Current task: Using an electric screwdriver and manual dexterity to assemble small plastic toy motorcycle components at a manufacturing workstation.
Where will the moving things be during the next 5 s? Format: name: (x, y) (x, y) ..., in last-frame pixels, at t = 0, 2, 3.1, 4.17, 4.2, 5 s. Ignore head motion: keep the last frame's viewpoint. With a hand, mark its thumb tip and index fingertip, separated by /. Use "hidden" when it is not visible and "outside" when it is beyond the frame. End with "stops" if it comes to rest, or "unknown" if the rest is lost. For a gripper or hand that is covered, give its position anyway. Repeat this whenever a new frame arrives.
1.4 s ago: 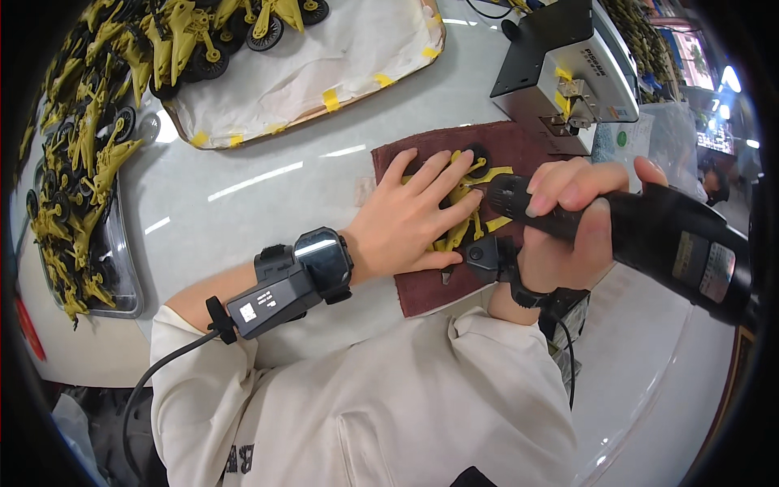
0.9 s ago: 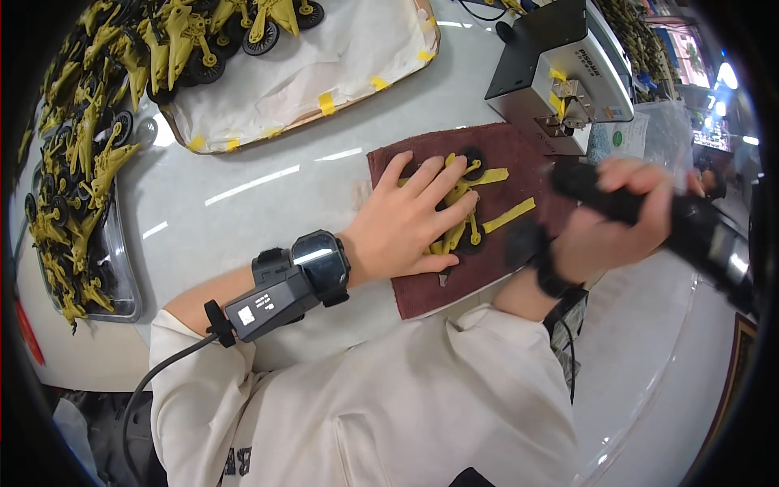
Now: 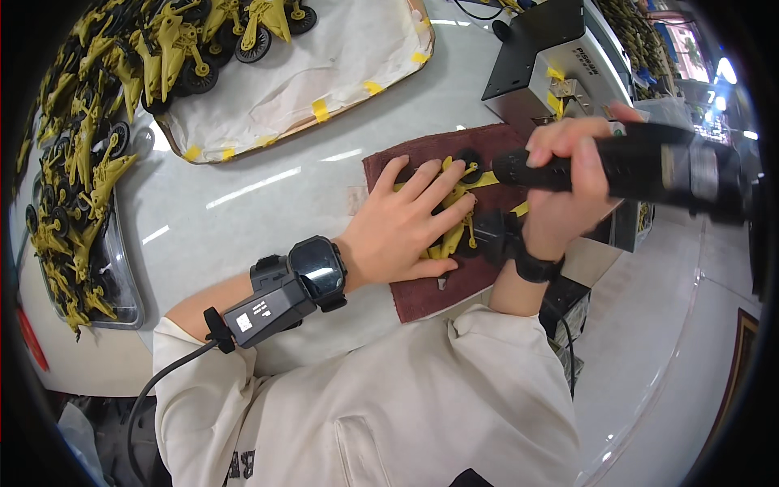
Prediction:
black electric screwdriver: (627, 168) (637, 167) (614, 271) (656, 231) (645, 247) (631, 253)
yellow toy motorcycle: (448, 209) (449, 209) (451, 195) stops
left hand: (446, 265)/(472, 198) (444, 262)/(469, 198) (446, 241)/(463, 182) stops
right hand: (578, 137)/(611, 97) (575, 135)/(613, 109) (586, 247)/(626, 208) (651, 199)/(672, 157) (638, 235)/(665, 177) (601, 234)/(637, 201)

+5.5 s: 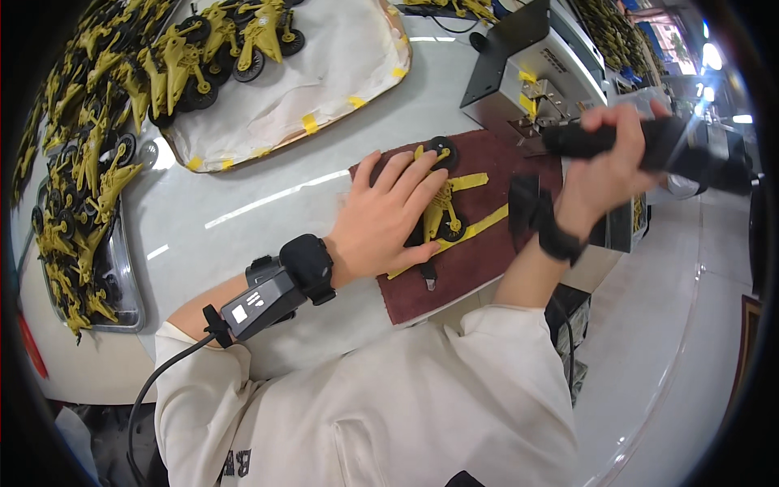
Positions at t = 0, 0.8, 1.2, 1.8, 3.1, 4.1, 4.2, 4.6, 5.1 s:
black electric screwdriver: (651, 144) (554, 267) (598, 198) (566, 113) stops
yellow toy motorcycle: (435, 198) (427, 201) (429, 197) (444, 252) (424, 180) stops
left hand: (433, 242)/(442, 174) (427, 241)/(435, 172) (426, 244)/(438, 180) (438, 177)/(451, 244) (429, 200)/(414, 187) (425, 205)/(411, 184) (423, 205)/(410, 184) (424, 206)/(414, 183) (422, 202)/(408, 186)
right hand: (628, 106)/(651, 97) (474, 251)/(528, 207) (572, 169)/(603, 153) (465, 219)/(474, 184) (476, 159)/(465, 145) (468, 172)/(464, 157) stops

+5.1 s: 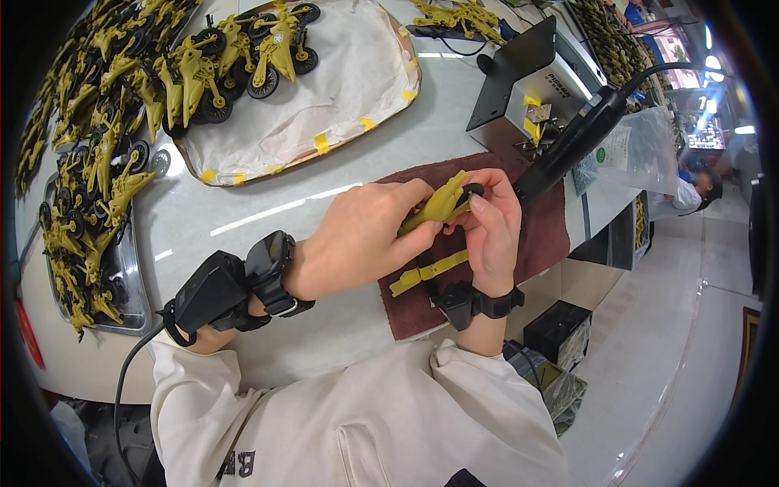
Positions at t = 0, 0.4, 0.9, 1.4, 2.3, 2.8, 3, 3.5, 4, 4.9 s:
yellow toy motorcycle: (438, 207) (438, 208) (443, 211) (443, 210) (443, 210) (444, 211) (444, 210) (446, 212) (447, 214) (416, 154)
left hand: (432, 225)/(420, 209) (432, 227)/(421, 208) (431, 234)/(423, 211) (430, 236)/(422, 211) (432, 234)/(423, 213) (433, 236)/(427, 212) (434, 235)/(427, 211) (433, 235)/(429, 210) (434, 237)/(428, 215) (422, 186)/(421, 138)
right hand: (476, 196)/(472, 180) (475, 196)/(472, 182) (474, 200)/(473, 191) (477, 201)/(480, 194) (483, 199)/(482, 193) (490, 205)/(487, 195) (487, 205)/(483, 193) (487, 206)/(485, 196) (484, 208)/(485, 200) (468, 192)/(453, 181)

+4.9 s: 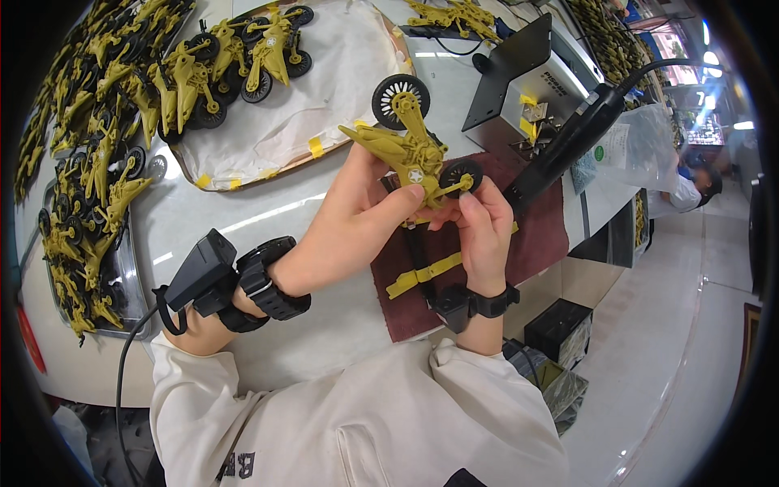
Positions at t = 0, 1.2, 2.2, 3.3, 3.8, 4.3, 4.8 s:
yellow toy motorcycle: (411, 156) (413, 158) (417, 160) (416, 154) (430, 163) (421, 159) (404, 245)
left hand: (417, 189)/(416, 140) (414, 187)/(413, 139) (419, 190)/(412, 152) (416, 182)/(411, 143) (422, 196)/(418, 152) (411, 185)/(410, 146) (421, 226)/(432, 202)
right hand: (464, 194)/(450, 182) (457, 206)/(439, 185) (450, 201)/(438, 194) (458, 201)/(449, 203) (465, 203)/(454, 202) (461, 203)/(455, 194) (479, 186)/(475, 180)

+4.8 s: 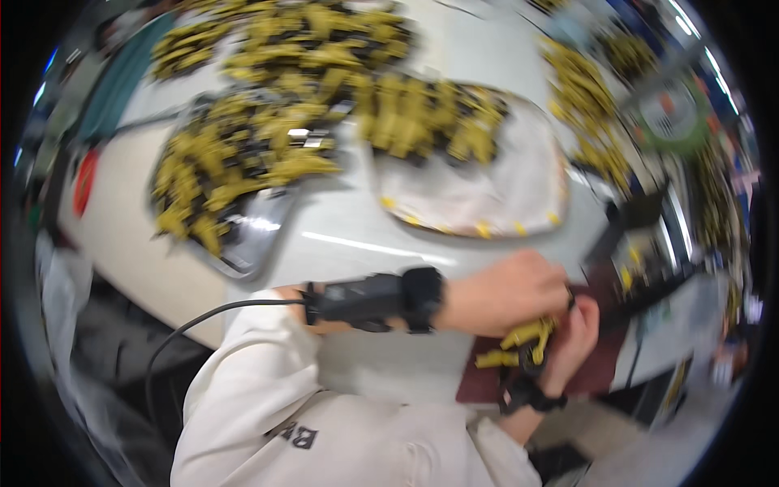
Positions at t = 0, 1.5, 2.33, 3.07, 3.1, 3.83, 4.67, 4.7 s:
black electric screwdriver: (651, 292) (651, 292) (651, 292) (651, 292) (651, 292) (651, 292) (642, 330) (641, 329)
yellow toy motorcycle: (536, 326) (188, 241) stops
yellow toy motorcycle: (475, 131) (475, 131) (475, 131) (475, 131) (475, 131) (475, 131) (522, 313) (522, 312)
left hand: (534, 320)/(553, 307) (290, 167)/(274, 134) (223, 168)/(204, 147) (282, 210)/(252, 156) (306, 214)/(273, 149) (520, 216)/(553, 144) (509, 365)/(543, 300) (509, 364)/(542, 300)
right hand: (576, 308)/(575, 303) (580, 314)/(574, 311) (580, 310)/(573, 307) (577, 314)/(571, 312) (576, 314)/(569, 311) (623, 327)/(649, 319) (636, 322)/(655, 312) (637, 321)/(655, 311)

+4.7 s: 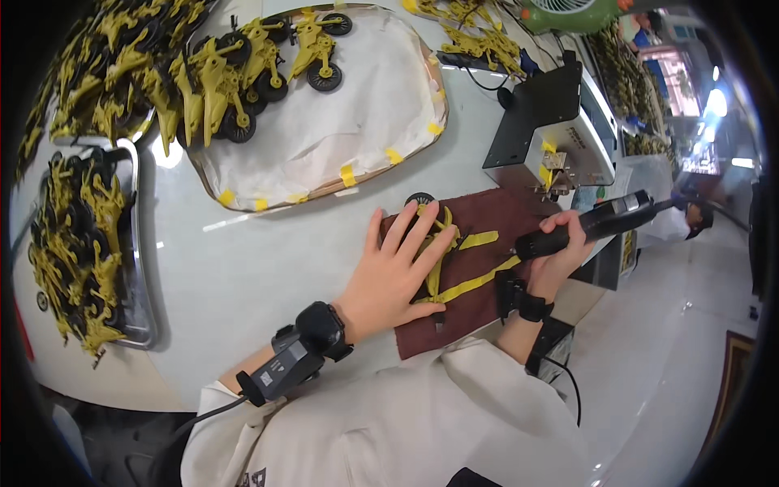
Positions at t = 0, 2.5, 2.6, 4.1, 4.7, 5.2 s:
black electric screwdriver: (584, 225) (577, 222) (578, 230) (570, 234) (565, 238) (573, 242)
yellow toy motorcycle: (435, 243) (424, 257) stops
left hand: (443, 304)/(452, 227) (393, 440)/(397, 432) (394, 442)/(403, 434) (293, 369)/(293, 360) (276, 363)/(269, 354) (275, 366)/(267, 356)
right hand: (575, 216)/(593, 197) (553, 218)/(587, 181) (550, 222)/(587, 185) (554, 214)/(568, 199) (547, 215)/(570, 200) (551, 225)/(587, 191)

